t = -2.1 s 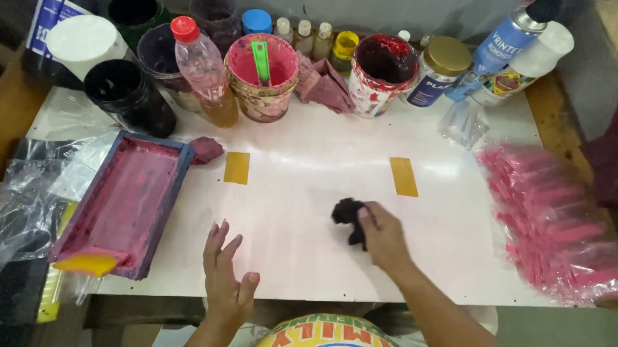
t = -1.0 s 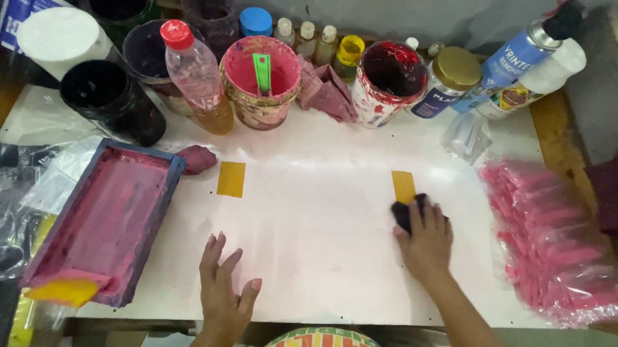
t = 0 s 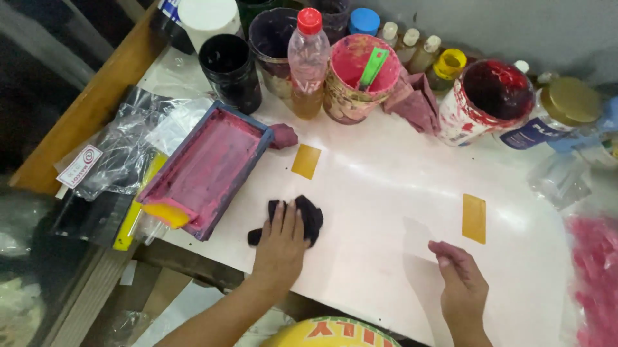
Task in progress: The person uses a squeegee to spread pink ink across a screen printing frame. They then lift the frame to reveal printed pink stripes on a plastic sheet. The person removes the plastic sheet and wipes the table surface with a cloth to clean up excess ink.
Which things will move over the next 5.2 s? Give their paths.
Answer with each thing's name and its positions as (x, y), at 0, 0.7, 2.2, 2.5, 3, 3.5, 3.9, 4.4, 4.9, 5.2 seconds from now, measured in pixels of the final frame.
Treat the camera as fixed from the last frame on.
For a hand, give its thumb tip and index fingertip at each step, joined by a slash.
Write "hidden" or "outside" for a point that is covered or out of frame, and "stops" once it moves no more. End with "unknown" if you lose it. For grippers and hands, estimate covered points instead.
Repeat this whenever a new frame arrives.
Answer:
black cloth: (295, 221) (356, 237) (464, 271) (466, 288) (406, 255) (438, 272) (433, 221) (348, 279) (335, 227) (328, 200)
left hand: (306, 238)/(298, 211) (378, 290)/(369, 233) (477, 325)/(481, 273) (426, 274)/(437, 257) (320, 270)/(309, 229) (297, 261)/(288, 219) (298, 274)/(290, 224) (289, 288)/(282, 235) (295, 260)/(281, 234) (299, 262)/(280, 230)
right hand: (443, 260)/(439, 247) (458, 258)/(452, 243) (505, 288)/(507, 269) (470, 292)/(487, 269) (379, 271)/(386, 237) (422, 292)/(433, 256) (407, 235)/(420, 207) (341, 305)/(328, 282) unknown

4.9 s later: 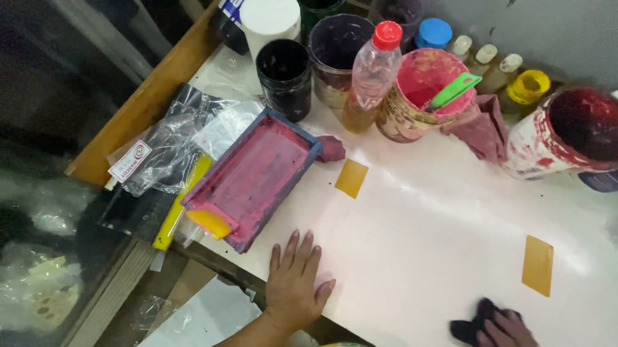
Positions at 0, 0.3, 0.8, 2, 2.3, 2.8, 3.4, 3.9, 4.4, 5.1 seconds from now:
black cloth: (377, 248) (365, 217) (366, 294) (561, 211) (416, 197) outside (439, 272) (474, 154) (497, 222) (498, 166)
left hand: (331, 280)/(319, 250) (337, 283)/(320, 246) (315, 311)/(289, 247) (352, 271)/(337, 223) (349, 267)/(329, 217) (349, 270)/(334, 224) (381, 300)/(367, 249) (379, 307)/(364, 254) (360, 304)/(348, 255) (369, 299)/(356, 252)

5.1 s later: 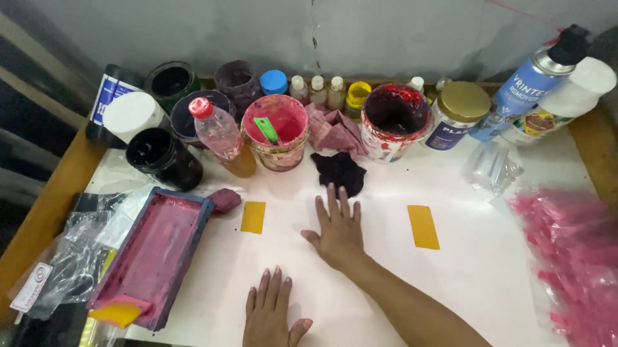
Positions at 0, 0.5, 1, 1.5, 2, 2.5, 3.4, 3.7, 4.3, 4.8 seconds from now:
black cloth: (339, 173) (339, 173) (339, 173) (339, 173) (339, 173) (331, 164) (356, 203) (343, 181) (326, 157) (325, 155)
left hand: (311, 320)/(288, 281) (285, 308)/(278, 298) (310, 257)/(312, 240) (334, 202)/(330, 215) (331, 224)/(337, 221) (342, 188)/(329, 168) (366, 203)/(361, 205) (345, 170)/(339, 172) (328, 171)/(328, 160) (350, 234)/(334, 201)
right hand: (304, 230)/(318, 198) (352, 194)/(357, 203) (430, 227)/(422, 222) (435, 226)/(436, 229) (424, 235)/(415, 231) (415, 227)/(410, 226) (364, 201)/(363, 205) (368, 197)/(364, 209) (364, 206)/(360, 211) (456, 190)/(457, 181)

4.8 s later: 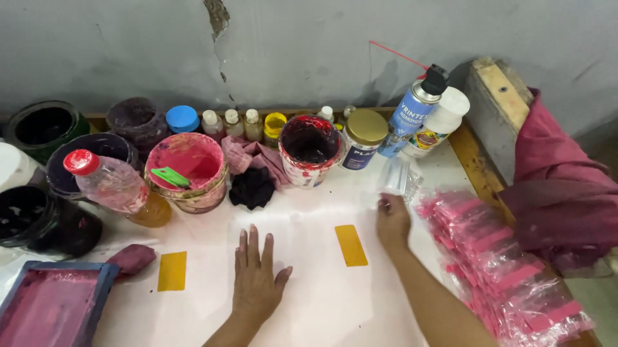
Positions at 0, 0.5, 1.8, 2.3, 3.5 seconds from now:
small clear plastic sheets: (400, 179) (400, 176) (373, 190) (378, 185) (371, 192)
right hand: (378, 204)/(378, 196) (384, 193)/(378, 183) (378, 194)/(387, 193) (380, 179)/(392, 174) (385, 194)/(391, 200)

